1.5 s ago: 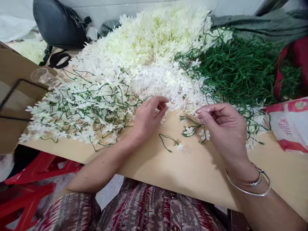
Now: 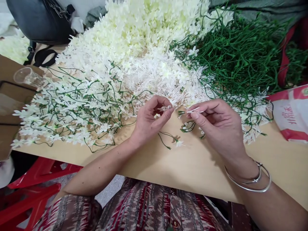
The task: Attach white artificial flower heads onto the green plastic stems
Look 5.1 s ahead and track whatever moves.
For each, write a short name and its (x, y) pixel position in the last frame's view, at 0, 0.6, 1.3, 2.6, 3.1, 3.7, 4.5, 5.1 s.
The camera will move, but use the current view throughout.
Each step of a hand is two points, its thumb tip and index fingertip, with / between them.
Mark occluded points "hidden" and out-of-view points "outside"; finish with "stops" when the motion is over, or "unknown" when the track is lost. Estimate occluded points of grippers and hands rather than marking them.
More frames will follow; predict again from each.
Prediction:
green stem with a white flower: (166, 135) (166, 135) (166, 135) (166, 135) (183, 142) (174, 126) stops
white flower head: (168, 108) (169, 107) (180, 115) (212, 102) (211, 102) (186, 120) (181, 122) (181, 122)
thin white stamen pin: (193, 112) (193, 111) (185, 116) (219, 103) (218, 102) (192, 116) (187, 119) (186, 118)
left hand: (179, 109)/(169, 109) (181, 107)/(170, 110) (185, 111)/(185, 117) (179, 139)/(179, 132) (182, 153)/(179, 153) (183, 121)/(176, 122) (183, 123)/(176, 125) (184, 125)/(177, 125)
right hand: (189, 113)/(196, 114) (189, 114)/(195, 114) (182, 116)/(183, 119) (207, 102)/(214, 103) (204, 102)/(212, 103) (181, 118)/(184, 120) (175, 122)/(180, 123) (176, 122)/(179, 122)

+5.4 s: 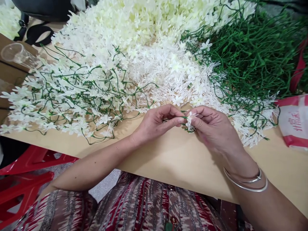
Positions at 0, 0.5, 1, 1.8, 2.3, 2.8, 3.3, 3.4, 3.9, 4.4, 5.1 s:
green stem with a white flower: (183, 119) (181, 120) (172, 92) hidden hidden hidden hidden hidden hidden hidden hidden
white flower head: (190, 119) (185, 120) (177, 82) hidden hidden hidden hidden hidden hidden hidden hidden
white flower head: hidden hidden (166, 127) (180, 115) (176, 122) (180, 117) (177, 109) (177, 106) (184, 112) (187, 111) (190, 110)
left hand: (190, 121)/(181, 121) (189, 121)/(180, 123) (170, 88)/(167, 89) (188, 115)/(185, 113) (178, 124)/(184, 126) (184, 119)/(178, 119) (183, 111)/(176, 106) (182, 108)/(177, 104) (187, 115)/(184, 112) (190, 117)/(186, 112) (192, 115)/(189, 111)
right hand: (184, 118)/(185, 117) (180, 118)/(184, 120) (189, 113)/(189, 107) (189, 117)/(186, 116) (200, 106)/(197, 107) (197, 108)/(190, 110) (201, 103)/(204, 97) (196, 108)/(196, 104) (186, 113)/(194, 115) (188, 112)/(197, 116) (189, 113)/(200, 115)

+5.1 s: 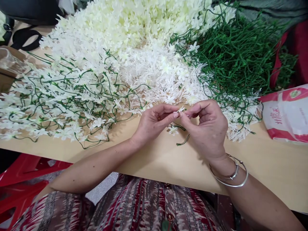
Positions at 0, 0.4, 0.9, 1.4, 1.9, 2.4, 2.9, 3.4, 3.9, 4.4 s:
white flower head: (181, 110) (180, 110) (186, 112) (210, 98) (204, 99) (177, 123) (208, 100) (185, 119) (176, 127) hidden
forked green plastic stem: (180, 125) (180, 125) (180, 125) (180, 125) (178, 105) (174, 105) (159, 104) (169, 101) (175, 108) hidden
forked green plastic stem: (184, 140) (184, 140) (184, 140) (184, 140) (189, 129) (193, 120) (196, 110) hidden hidden hidden
left hand: (182, 115)/(181, 111) (183, 115)/(180, 111) (183, 120)/(186, 114) (180, 125)/(182, 122) (182, 116)/(179, 115) (181, 113)/(177, 114) (168, 103)/(160, 106) (174, 111)/(172, 111) (171, 113)/(172, 114) (158, 102)/(160, 103)
right hand: (180, 113)/(190, 115) (180, 111)/(192, 113) (180, 113)/(183, 110) (202, 97)/(212, 101) (199, 99)/(208, 103) (174, 125)/(179, 126) (201, 102)/(207, 103) (184, 118)/(188, 119) (176, 127)/(180, 128) unknown

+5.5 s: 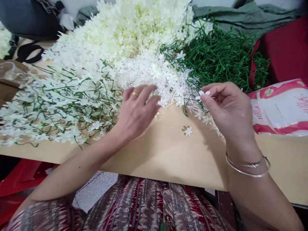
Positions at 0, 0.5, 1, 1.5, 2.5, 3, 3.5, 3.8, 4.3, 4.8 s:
white flower head: (203, 95) (169, 117) (182, 108) (183, 108) (185, 108) (182, 113) (184, 109) (182, 109) (181, 109) (180, 109)
forked green plastic stem: hidden hidden hidden (159, 106) (174, 100) (172, 109) (170, 105) (172, 107) (175, 108) (175, 109)
left hand: (155, 104)/(156, 101) (153, 93)/(150, 94) (166, 101)/(164, 98) (163, 103)/(165, 105) (172, 107)/(175, 105) (175, 114)/(174, 111) (173, 108)/(169, 108) (177, 110)/(174, 110) (180, 111)/(175, 112) (179, 110)/(174, 112)
right hand: (200, 98)/(207, 98) (166, 116)/(172, 118) (179, 107)/(183, 109) (179, 107)/(182, 109) (183, 107)/(183, 108) (180, 111)/(180, 111) (182, 108)/(183, 107) (182, 108)/(184, 108) (180, 108)/(183, 108) (177, 108)/(181, 109)

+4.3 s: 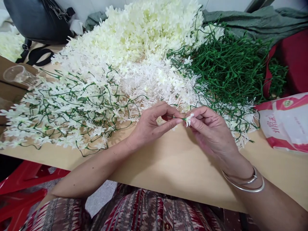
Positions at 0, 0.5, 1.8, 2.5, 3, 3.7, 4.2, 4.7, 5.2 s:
white flower head: (189, 119) (186, 119) (183, 119) (184, 119) (170, 142) (150, 155) stops
forked green plastic stem: (182, 119) (182, 119) (179, 119) (179, 119) (164, 135) (150, 144) stops
white flower head: hidden hidden hidden hidden hidden (171, 119) (173, 111) (181, 117) (179, 114)
left hand: (188, 122)/(182, 121) (187, 121)/(180, 122) (184, 120)/(178, 122) (185, 119)/(179, 122) (175, 132)/(167, 137) (167, 119)/(169, 119) (172, 112)/(169, 114) (181, 119)/(179, 118) (185, 118)/(177, 118)
right hand: (187, 119)/(191, 118) (184, 118)/(188, 119) (181, 119)/(185, 119) (180, 120)/(186, 117) (175, 126)/(176, 126) (174, 122)/(172, 118) (186, 115)/(183, 117) (185, 118)/(183, 121) (180, 118)/(188, 122)

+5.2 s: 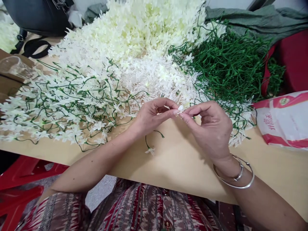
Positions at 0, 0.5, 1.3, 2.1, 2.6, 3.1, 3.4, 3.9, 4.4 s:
white flower head: (180, 110) (187, 107) (184, 113) (188, 113) (186, 117) (183, 120) (180, 115) (182, 114) (187, 112)
left hand: (186, 113)/(178, 113) (181, 104)/(172, 106) (184, 117)/(186, 112) (177, 112)/(178, 103) (185, 117)/(184, 115) (182, 119)/(179, 119) (183, 115)/(177, 115) (186, 117)/(179, 116) (158, 131)/(160, 136)
right hand: (181, 113)/(188, 117) (183, 114)/(189, 110) (184, 115)/(186, 116) (185, 113)/(188, 112) (183, 115)/(186, 117) (179, 118)/(183, 122) (180, 117)/(178, 116) (179, 115)/(182, 117) (185, 112)/(190, 113)

